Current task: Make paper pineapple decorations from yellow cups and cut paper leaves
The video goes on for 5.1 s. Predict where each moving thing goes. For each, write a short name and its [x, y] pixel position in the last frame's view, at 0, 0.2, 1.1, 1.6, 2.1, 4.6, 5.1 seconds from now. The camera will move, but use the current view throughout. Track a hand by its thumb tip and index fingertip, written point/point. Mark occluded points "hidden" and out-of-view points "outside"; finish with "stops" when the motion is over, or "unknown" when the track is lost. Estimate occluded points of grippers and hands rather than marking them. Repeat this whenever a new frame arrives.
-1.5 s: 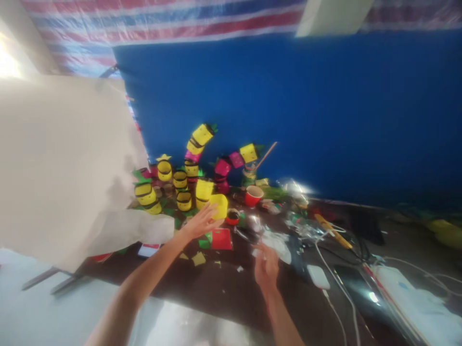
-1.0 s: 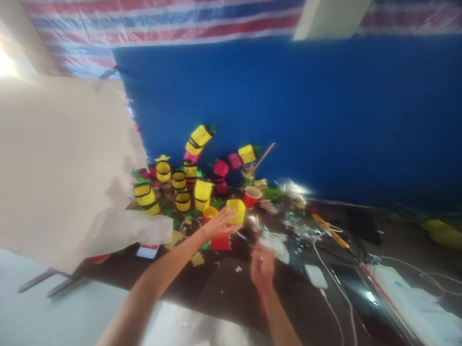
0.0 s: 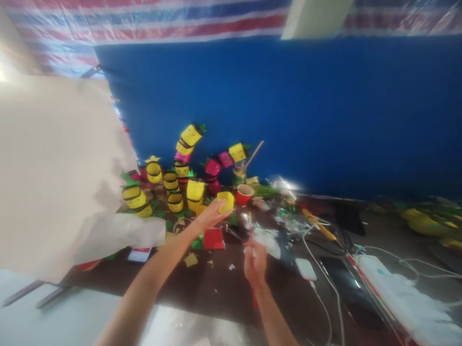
left hand: [221, 213]/[231, 211] [220, 214]/[231, 212] [220, 211]/[229, 208] [221, 212]/[229, 208] [222, 212]/[228, 208] [188, 224]/[189, 211] [189, 223]/[190, 211]

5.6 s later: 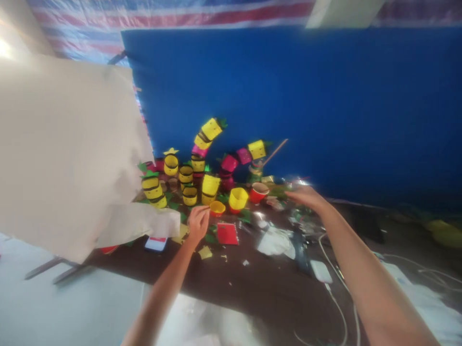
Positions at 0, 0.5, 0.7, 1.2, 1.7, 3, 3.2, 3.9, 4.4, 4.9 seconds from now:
left hand: [207, 213]/[211, 210] [220, 225]/[221, 225] [227, 238]/[221, 225] [226, 240]/[223, 224] [225, 237]/[223, 222] [223, 231]/[217, 225] [228, 238]/[220, 219] stops

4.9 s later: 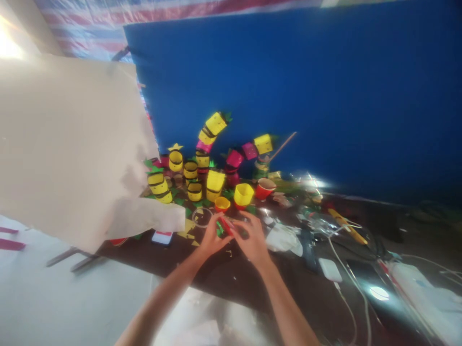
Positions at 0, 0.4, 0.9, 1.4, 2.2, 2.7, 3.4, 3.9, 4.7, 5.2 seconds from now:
left hand: [232, 235]/[223, 214] [231, 235]/[223, 215] [230, 233]/[221, 212] [232, 234]/[230, 218] [231, 236]/[228, 218] [231, 237]/[228, 219] [232, 239]/[230, 221] [232, 240]/[229, 223] stops
right hand: [234, 228]/[233, 224] [233, 229]/[233, 230] [233, 230]/[228, 229] [232, 233]/[226, 231] [236, 228]/[231, 227] stops

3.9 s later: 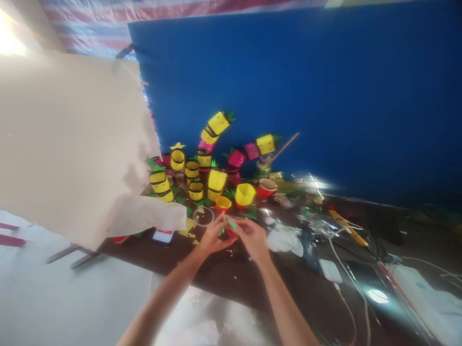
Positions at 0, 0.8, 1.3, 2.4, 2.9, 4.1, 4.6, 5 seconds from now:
light green paper square: [232, 224] [231, 222] [231, 221] [234, 221] [252, 222] [231, 229] [236, 230] [237, 229]
left hand: [233, 239]/[231, 222] [232, 237]/[232, 223] [231, 235]/[231, 225] [238, 237]/[230, 212] [229, 228]/[231, 228] [234, 248]/[237, 243] [235, 244]/[236, 242] [234, 247]/[229, 251]
right hand: [235, 225]/[234, 224] [238, 227]/[235, 228] [235, 225]/[234, 227] [239, 222]/[236, 227] [262, 222]/[258, 222] [247, 250]/[240, 239] [282, 232]/[277, 228] [282, 220]/[284, 219]

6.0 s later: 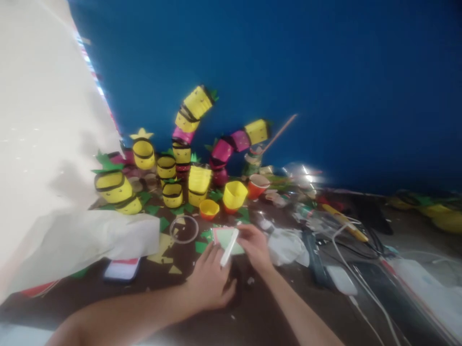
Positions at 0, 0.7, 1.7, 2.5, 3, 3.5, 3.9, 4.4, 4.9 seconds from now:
white pen: [230, 247] [251, 244] [250, 245] [252, 248] [246, 243] stops
right hand: [237, 236]/[237, 228] [230, 234]/[232, 241] [231, 231]/[233, 242] [231, 233]/[231, 239] [226, 234]/[236, 248] [226, 234]/[236, 249] [226, 234]/[236, 248] [230, 232]/[235, 246] [227, 236]/[237, 251]

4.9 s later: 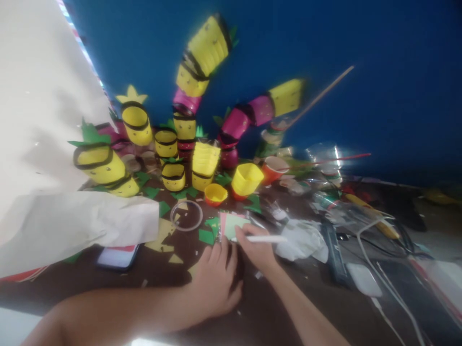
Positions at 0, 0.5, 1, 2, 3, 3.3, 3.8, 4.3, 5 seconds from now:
white pen: [261, 238] [260, 238] [258, 236] [255, 236] [264, 234] [267, 233] [268, 232] [268, 233] [263, 233]
right hand: [236, 227]/[247, 244] [235, 227]/[246, 244] [234, 225]/[242, 241] [233, 223]/[235, 234] [243, 220]/[244, 232] [245, 216]/[245, 227] [247, 217]/[249, 229] [246, 217]/[247, 230] [242, 220]/[242, 231]

